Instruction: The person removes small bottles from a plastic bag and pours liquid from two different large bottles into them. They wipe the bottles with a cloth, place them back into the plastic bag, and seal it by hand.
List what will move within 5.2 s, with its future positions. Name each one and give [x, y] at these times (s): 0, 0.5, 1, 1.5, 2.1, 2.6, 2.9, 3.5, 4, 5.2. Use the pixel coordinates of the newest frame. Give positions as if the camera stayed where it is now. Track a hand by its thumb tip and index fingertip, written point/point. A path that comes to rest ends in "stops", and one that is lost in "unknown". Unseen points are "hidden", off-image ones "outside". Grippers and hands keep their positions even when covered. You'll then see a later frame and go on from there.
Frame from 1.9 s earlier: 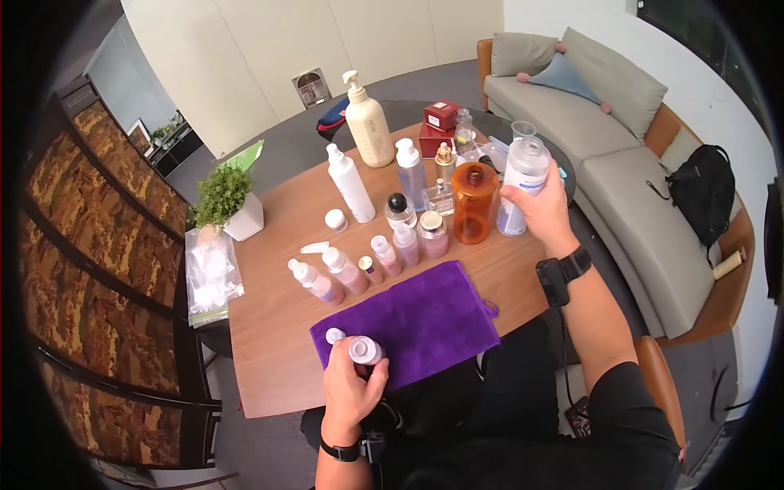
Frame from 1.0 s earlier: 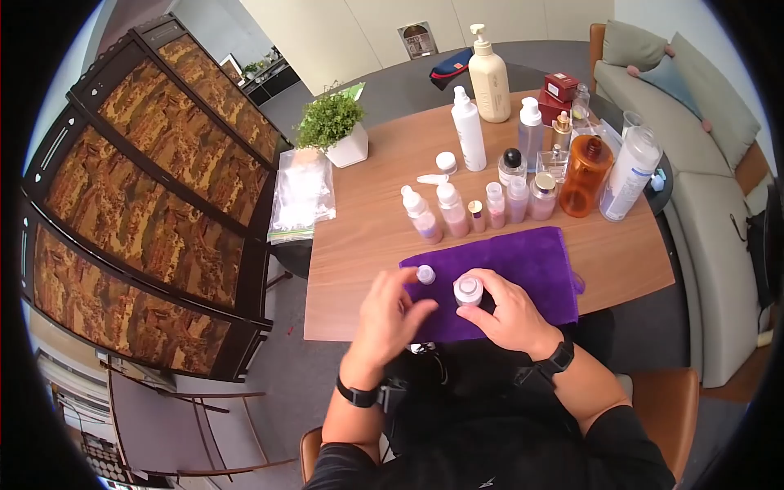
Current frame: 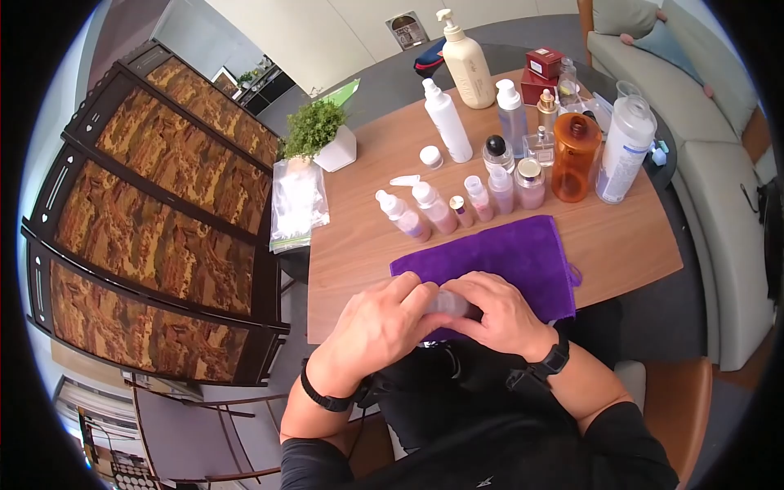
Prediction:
small clear screw-top bottle of pink liquid: [461, 306] [458, 306] [461, 307] [440, 302] [383, 229] stops
small translucent bottle cap: [435, 301] [431, 305] [441, 303] [412, 295] [367, 217] stops
plain clear zip bag: [299, 200] [299, 200] [299, 200] [299, 200] [299, 200] [299, 200] [297, 201] [243, 297] [437, 359] [462, 342]
small pump bottle of pink liquid: [434, 207] [434, 207] [434, 207] [434, 207] [434, 207] [434, 207] [434, 207] [434, 207] [434, 207] [378, 263]
left hand: [439, 321]/[431, 294] [424, 320]/[433, 285] [434, 324]/[436, 290] [418, 306]/[416, 281] [377, 227]/[367, 207] [309, 228]/[288, 218] [309, 225]/[293, 220] [208, 325]/[197, 312] [400, 377]/[423, 370] [318, 249]/[312, 239]
right hand: [448, 322]/[446, 286] [446, 323]/[447, 288] [448, 322]/[447, 289] [442, 320]/[449, 277] [447, 320]/[447, 287] [452, 321]/[448, 295] [455, 319]/[449, 299] [450, 321]/[446, 300] [460, 394]/[451, 316] [495, 363]/[477, 296]

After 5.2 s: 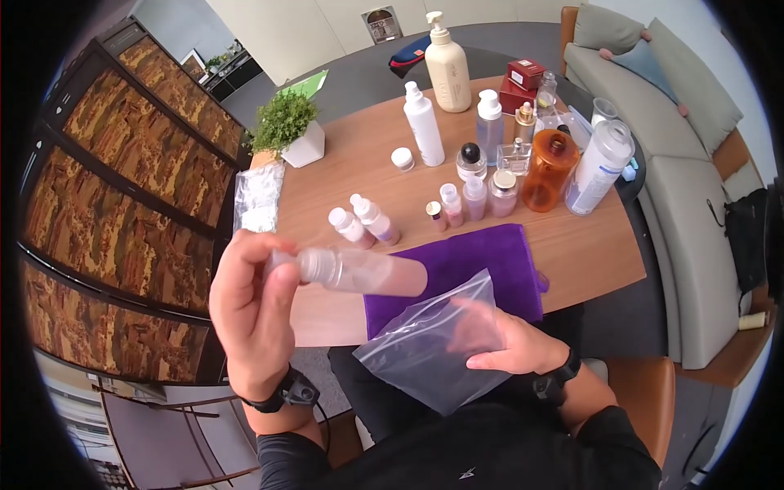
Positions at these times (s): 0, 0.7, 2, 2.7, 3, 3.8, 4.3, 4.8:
plain clear zip bag: [435, 345] [430, 363] [434, 322] [419, 338] [419, 341] [422, 354] [413, 357] [422, 337]
small pump bottle of pink liquid: [358, 272] [462, 341] [496, 340] [485, 343] [482, 345] [476, 350] [471, 357] [481, 340]
small spray bottle with blue label: [375, 219] [375, 219] [378, 227] [327, 270] [326, 287] [425, 355] [419, 360] [454, 353]
left hand: [301, 260]/[294, 249] [437, 347]/[442, 306] [376, 225]/[368, 200] [265, 274]/[251, 257] [258, 294]/[252, 269] [399, 327]/[402, 317] [386, 332]/[391, 323] [344, 334]/[338, 270]
right hand: [469, 365]/[450, 301] [452, 382]/[432, 335] [480, 380]/[453, 340] [473, 387]/[439, 340] unknown

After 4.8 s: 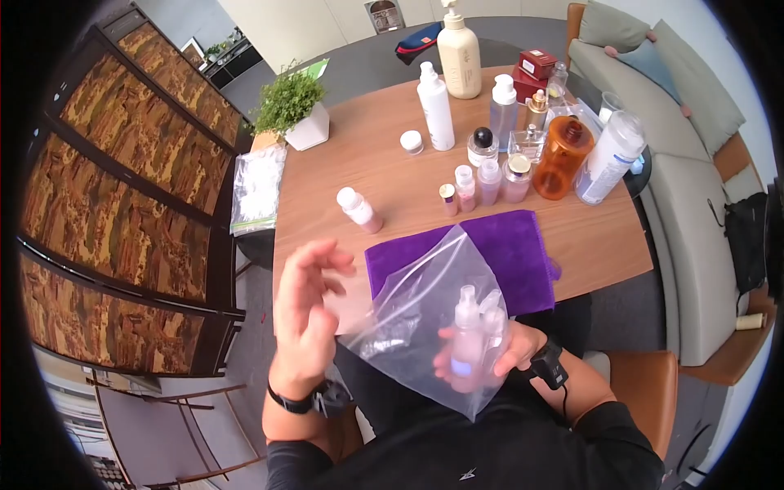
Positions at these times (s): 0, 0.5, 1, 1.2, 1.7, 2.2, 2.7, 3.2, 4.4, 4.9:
small clear screw-top bottle of pink liquid: [360, 212] [360, 212] [360, 212] [360, 212] [360, 212] [346, 230] [417, 333] [430, 361] [436, 284] [437, 286]
small translucent bottle cap: [347, 197] [347, 197] [347, 197] [347, 197] [347, 197] [286, 235] [394, 317] [416, 341] [444, 268] [437, 281]
plain clear zip bag: [435, 325] [451, 299] [464, 291] [510, 283] [469, 317] [452, 320] [447, 334] [440, 338] [447, 238] [438, 246]
small pump bottle of pink liquid: [492, 328] [498, 324] [515, 316] [543, 310] [518, 336] [506, 339] [496, 345] [491, 348] [518, 268] [501, 264]
small spray bottle with blue label: [466, 342] [464, 332] [478, 333] [505, 328] [487, 353] [477, 352] [473, 361] [465, 364] [476, 274] [468, 274]
left hand: [358, 320]/[350, 251] [407, 352]/[398, 338] [442, 357]/[444, 350] [455, 364]/[459, 347] [356, 216]/[336, 185] [304, 246]/[286, 207] [402, 341]/[404, 305] [409, 363]/[421, 321] [416, 307]/[409, 293] [425, 305]/[420, 294]
right hand: [501, 378]/[434, 333] [486, 372]/[440, 312] [516, 375]/[458, 300] [518, 373]/[478, 306] [506, 379]/[469, 322] [498, 378]/[458, 324] [488, 384]/[454, 349] [484, 382]/[451, 352] [483, 311]/[467, 252] [474, 301]/[459, 256]

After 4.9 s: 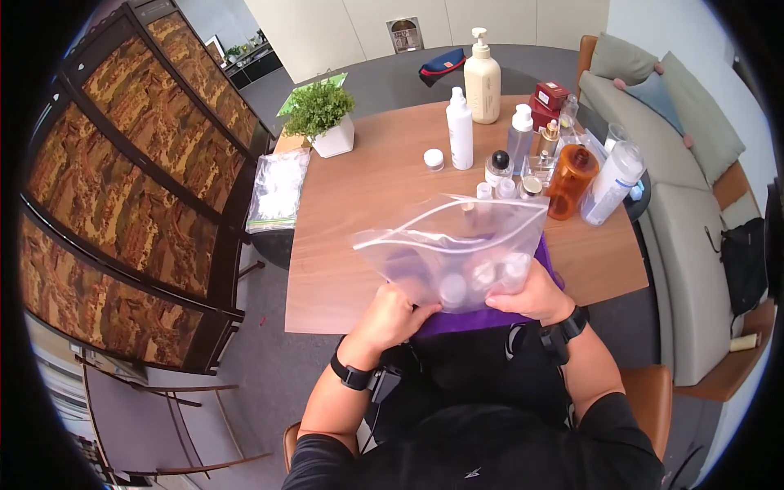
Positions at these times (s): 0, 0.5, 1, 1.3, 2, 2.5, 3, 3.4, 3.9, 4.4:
small clear screw-top bottle of pink liquid: [452, 292] [451, 293] [452, 296] [452, 298] [453, 304] [443, 308] [414, 314] [399, 308] [292, 210] [311, 176]
small translucent bottle cap: [453, 285] [451, 286] [452, 290] [452, 292] [453, 298] [442, 303] [416, 306] [404, 298] [292, 204] [310, 169]
plain clear zip bag: [456, 254] [469, 261] [499, 276] [524, 290] [488, 289] [473, 292] [446, 290] [420, 282] [300, 164] [315, 137]
small pump bottle of pink liquid: [512, 273] [511, 278] [512, 284] [513, 287] [515, 297] [506, 299] [489, 300] [479, 291] [346, 176] [347, 148]
small spray bottle with blue label: [481, 282] [481, 286] [482, 290] [482, 293] [484, 300] [475, 304] [445, 311] [432, 303] [315, 191] [328, 160]
left hand: [440, 309]/[436, 298] [405, 295]/[370, 202] [479, 275]/[481, 205] [512, 267]/[519, 254] [441, 268]/[435, 262] [398, 272]/[393, 266] [376, 284]/[360, 254] [372, 277]/[360, 255] [355, 294]/[339, 269] [355, 294]/[340, 271]
right hand: [487, 305]/[475, 264] [540, 252]/[538, 216] [546, 255]/[548, 250] [545, 259]/[547, 255] [551, 260]/[553, 254] [553, 257]/[557, 253] [544, 280]/[538, 186] [470, 233]/[471, 224] [307, 98]/[327, 100] [317, 98]/[328, 97]

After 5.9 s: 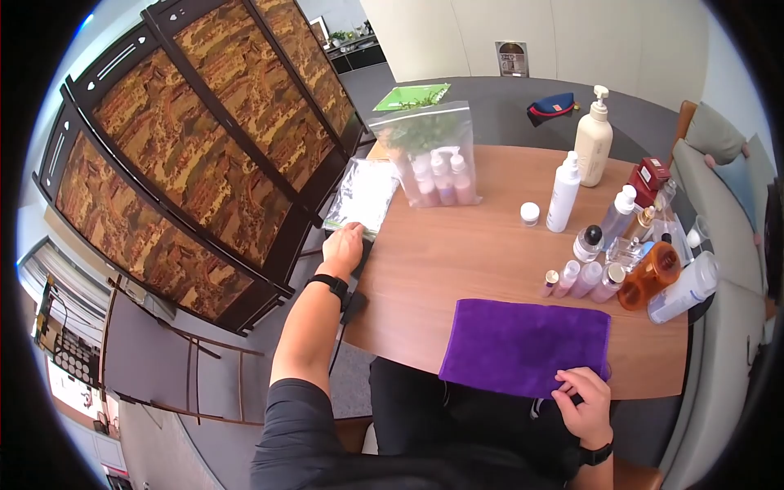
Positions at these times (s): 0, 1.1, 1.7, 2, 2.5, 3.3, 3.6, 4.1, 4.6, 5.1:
labeled zip bag with yellow and green seal: [361, 198] [534, 481] [546, 392] [538, 386] [521, 391] [533, 414] [548, 405] [551, 406] [553, 406] [540, 405]
small frosted lilac bottle: [587, 279] [587, 279] [587, 279] [587, 279] [587, 279] [587, 279] [587, 279] [587, 279] [591, 294] [536, 363]
left hand: [355, 235]/[362, 231] [462, 414]/[465, 412] [538, 341]/[538, 339] [530, 349]/[543, 323] [510, 334]/[514, 310] [484, 454]/[555, 406] [513, 447]/[573, 405] [580, 289]/[596, 258] [585, 307]/[592, 284] [528, 373]/[522, 342]
right hand: [556, 392]/[560, 375] [616, 449]/[593, 366] [548, 373]/[540, 350] [542, 365]/[536, 345] [548, 376]/[553, 375] [540, 442]/[553, 365] [554, 440]/[552, 371] [567, 441]/[558, 381] [566, 442]/[561, 382] [555, 440]/[547, 380]

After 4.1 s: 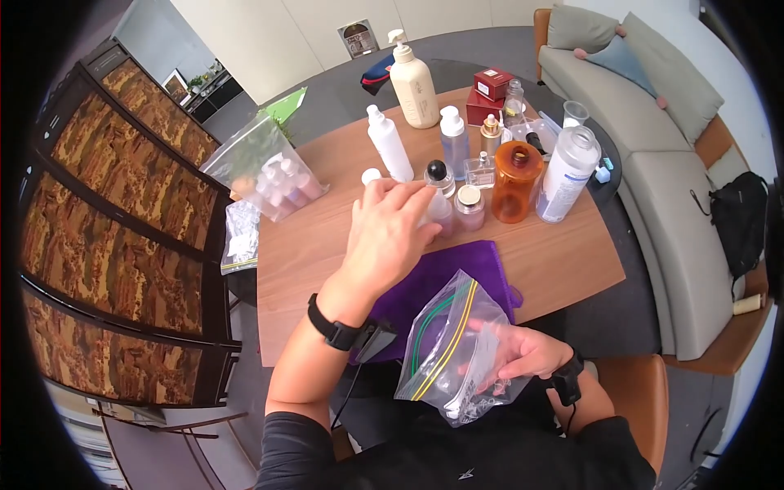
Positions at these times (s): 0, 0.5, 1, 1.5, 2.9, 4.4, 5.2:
labeled zip bag with yellow and green seal: [461, 350] [466, 350] [451, 353] [430, 373] [484, 344] [424, 370] [448, 343]
small frosted lilac bottle: [441, 214] [446, 227] [384, 321] hidden hidden hidden hidden
small pink jar with gold lid: [469, 207] [469, 207] [469, 207] [469, 207] [475, 212] hidden [478, 381]
left hand: [430, 229]/[430, 192] [447, 242]/[441, 218] [377, 333]/[360, 306] [438, 372]/[448, 348] [468, 212]/[468, 188] [415, 398]/[435, 350] [383, 242]/[376, 216]
right hand: [501, 377]/[465, 323] [503, 378]/[470, 322] [490, 381]/[451, 326] [458, 388]/[426, 360] [517, 385]/[481, 336] [483, 392]/[427, 369] [511, 378]/[455, 353]

